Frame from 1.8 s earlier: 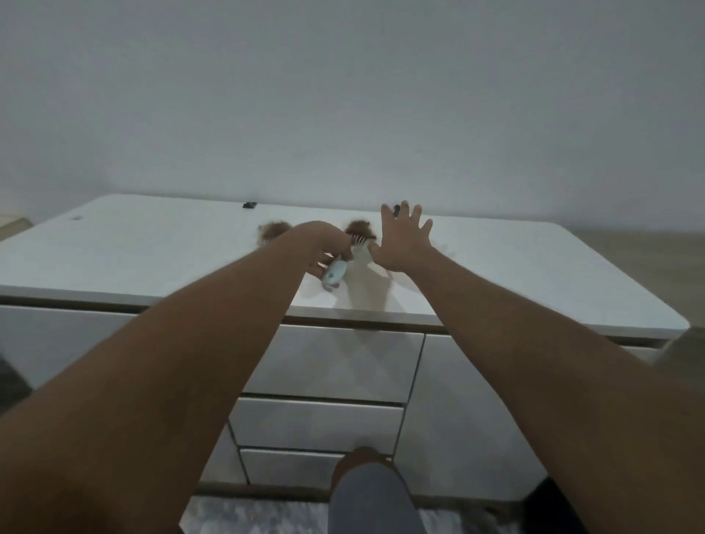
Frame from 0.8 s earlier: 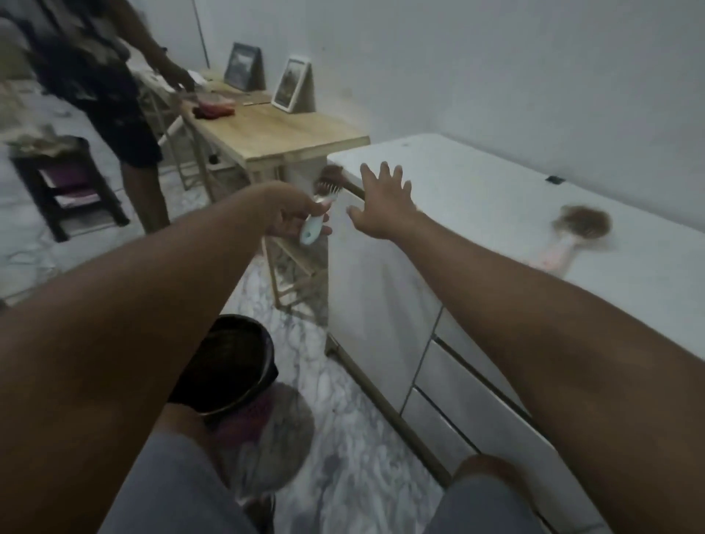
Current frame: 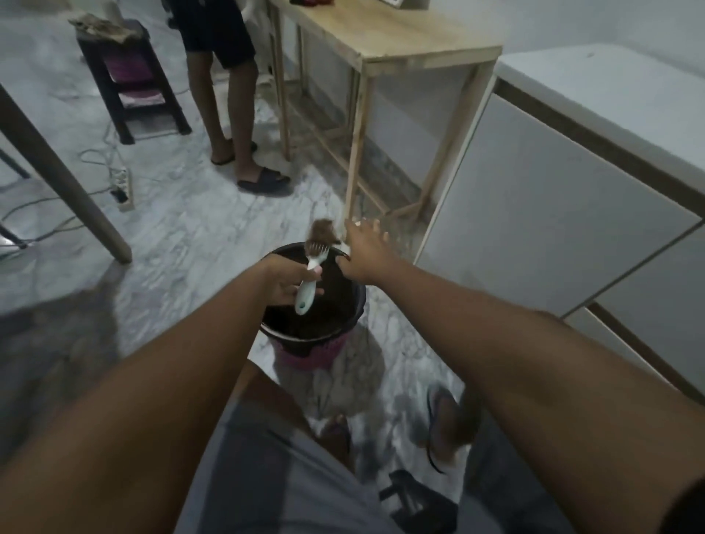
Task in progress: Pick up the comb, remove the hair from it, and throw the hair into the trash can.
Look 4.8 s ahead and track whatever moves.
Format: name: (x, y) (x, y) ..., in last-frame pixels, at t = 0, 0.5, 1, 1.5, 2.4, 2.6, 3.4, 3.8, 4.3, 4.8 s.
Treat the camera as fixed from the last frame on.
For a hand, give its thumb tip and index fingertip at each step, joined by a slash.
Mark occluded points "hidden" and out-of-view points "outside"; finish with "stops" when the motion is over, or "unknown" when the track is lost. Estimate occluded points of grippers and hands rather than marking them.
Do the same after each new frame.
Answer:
mint green hairbrush: (313, 270) (307, 284) (301, 297) (302, 293) (270, 314) (276, 311) (293, 300) (292, 302) (295, 300) (297, 299)
clump of brown hair: (322, 232) (309, 252) (303, 269) (313, 265) (264, 289) (270, 286) (309, 263) (289, 273) stops
left hand: (322, 274)/(320, 281) (315, 291)/(314, 293) (303, 304)/(309, 305) (303, 302)/(309, 302) (278, 324)/(280, 316) (279, 319)/(284, 314) (297, 307)/(303, 304) (294, 311)/(300, 306) (298, 306)/(304, 302) (299, 305)/(307, 301)
right hand: (338, 257)/(350, 222) (327, 267)/(323, 255) (324, 268)/(321, 271) (354, 247)/(353, 247) (366, 227)/(354, 234) (330, 282)/(334, 280) (333, 236)/(330, 239) (327, 277)/(332, 263) (305, 274)/(306, 276) (334, 282)/(328, 270)

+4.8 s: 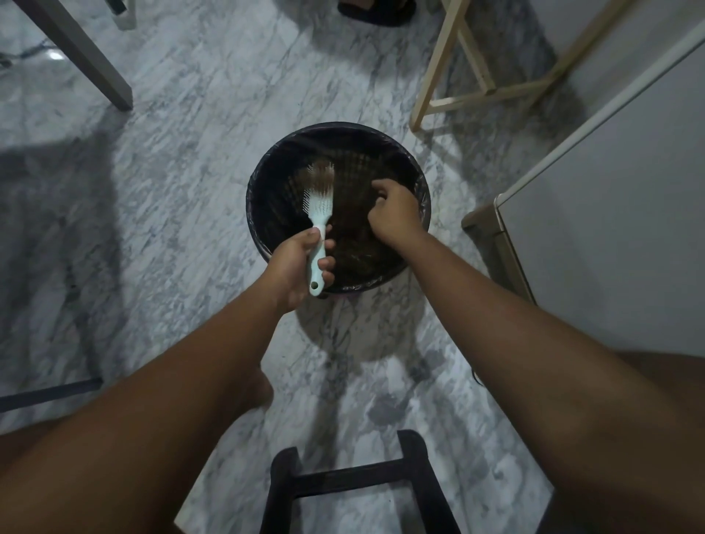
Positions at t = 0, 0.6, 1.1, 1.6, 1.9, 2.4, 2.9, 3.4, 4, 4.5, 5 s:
mint green hairbrush: (318, 226) (326, 233) (327, 237) (337, 222) (323, 229) (312, 225) (295, 223) (317, 225) (306, 228) (319, 229) (336, 229)
clump of brown hair: (318, 177) (341, 182) (341, 188) (352, 166) (330, 183) (322, 180) (294, 182) (326, 181) (309, 186) (327, 186) (346, 187)
left hand: (319, 236)/(334, 231) (325, 247)/(342, 240) (323, 249)/(339, 244) (333, 232)/(351, 229) (324, 240)/(337, 236) (311, 238)/(328, 232) (297, 234)/(309, 228) (316, 241)/(330, 232) (308, 240)/(321, 233) (320, 241)/(332, 236) (332, 243)/(343, 235)
right hand: (383, 206)/(378, 182) (361, 174)/(354, 158) (352, 174)/(353, 175) (384, 123)/(383, 130) (431, 99)/(423, 102) (358, 229)/(379, 159) (421, 122)/(402, 138) (349, 224)/(376, 139) (451, 121)/(427, 129) (336, 185)/(347, 170) (352, 180)/(354, 185)

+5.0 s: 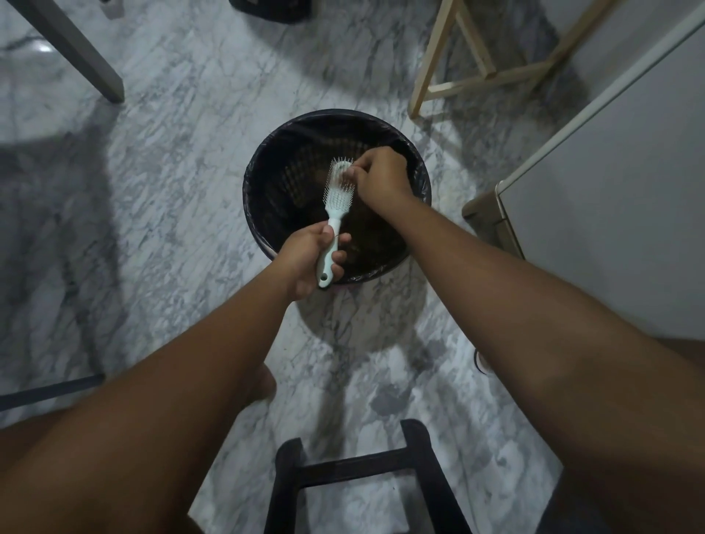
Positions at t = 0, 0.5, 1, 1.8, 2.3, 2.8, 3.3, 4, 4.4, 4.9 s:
mint green hairbrush: (335, 220) (327, 219) (335, 212) (318, 216) (325, 206) (326, 205) (331, 216) (319, 216) (334, 219) (337, 215)
left hand: (331, 234)/(342, 226) (326, 234)/(337, 225) (330, 228)/(343, 217) (315, 233)/(327, 225) (321, 224)/(335, 213) (321, 224)/(334, 215) (324, 233)/(338, 220) (315, 232)/(328, 221) (331, 233)/(343, 227) (336, 230)/(349, 223)
right hand: (350, 169)/(352, 174) (383, 169)/(385, 168) (343, 162)/(366, 205) (353, 137)/(378, 167) (362, 125)/(345, 158) (356, 142)/(374, 171) (327, 149)/(339, 141) (359, 161)/(359, 167) (357, 172)/(357, 183) (331, 174)/(351, 169)

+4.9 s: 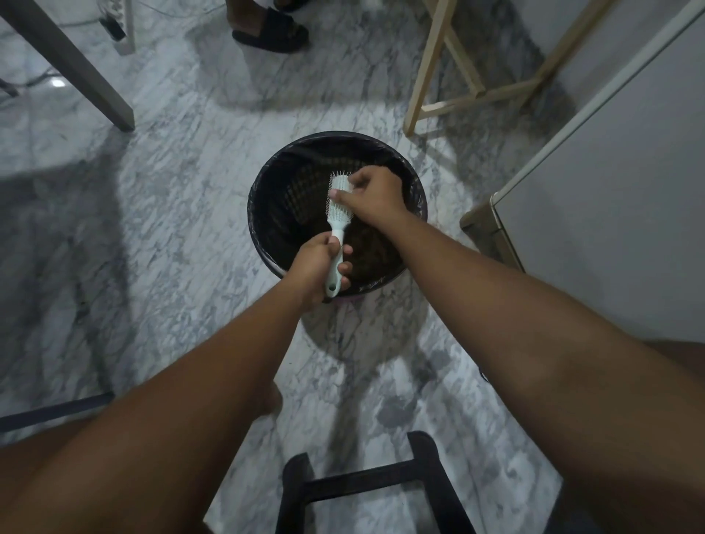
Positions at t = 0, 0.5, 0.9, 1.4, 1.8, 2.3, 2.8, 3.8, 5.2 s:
right hand: (331, 192)/(350, 186) (325, 168)/(346, 168) (370, 143)/(361, 159) (349, 190)/(352, 205) (340, 215)/(350, 198) (335, 186)/(353, 179) (382, 151)/(373, 159) (347, 153)/(356, 162) (369, 177)/(365, 174)

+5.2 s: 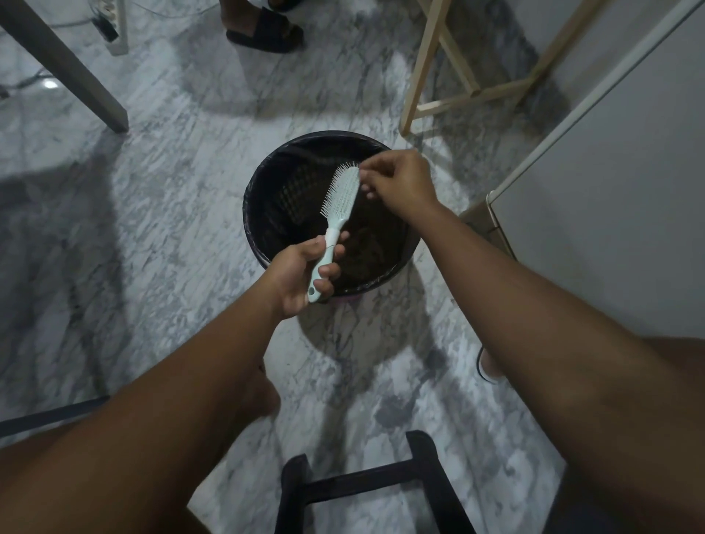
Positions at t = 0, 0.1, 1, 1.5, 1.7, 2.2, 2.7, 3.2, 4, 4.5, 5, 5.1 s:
mint green hairbrush: (334, 230) (339, 233) (340, 234) (328, 228) (325, 226) (329, 235) (331, 222) (333, 217) (308, 217) (323, 236) (329, 236) (328, 228)
left hand: (326, 245)/(349, 240) (331, 249)/(353, 244) (331, 248)/(342, 237) (321, 246)/(340, 236) (317, 242)/(340, 235) (316, 256)/(339, 247) (319, 237)/(336, 230) (321, 229)/(335, 222) (307, 233)/(328, 229) (326, 243)/(331, 249) (334, 245)/(338, 252) (334, 237)/(337, 246)
right hand: (364, 176)/(361, 173) (389, 158)/(381, 157) (356, 153)/(359, 167) (344, 206)/(344, 196) (363, 190)/(362, 177) (385, 178)/(360, 168) (369, 148)/(362, 165) (365, 143)/(362, 164) (371, 195)/(367, 186) (360, 244)/(361, 200) (363, 239)/(362, 197) (364, 229)/(364, 185)

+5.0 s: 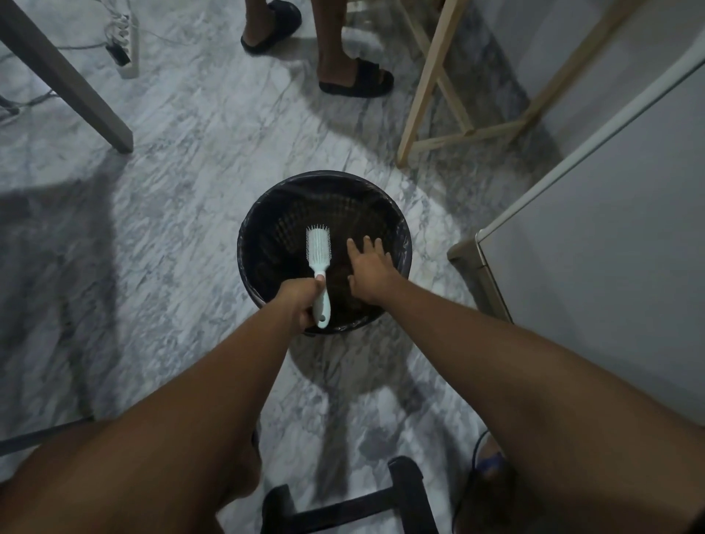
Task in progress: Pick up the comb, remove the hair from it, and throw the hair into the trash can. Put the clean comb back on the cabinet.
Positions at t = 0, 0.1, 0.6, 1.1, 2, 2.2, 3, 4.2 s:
mint green hairbrush: (319, 274) (319, 267) outside hidden hidden hidden hidden hidden
left hand: (324, 283)/(328, 289) (324, 277)/(327, 284) outside unknown
right hand: (353, 277)/(355, 236) (354, 269)/(357, 226) outside unknown

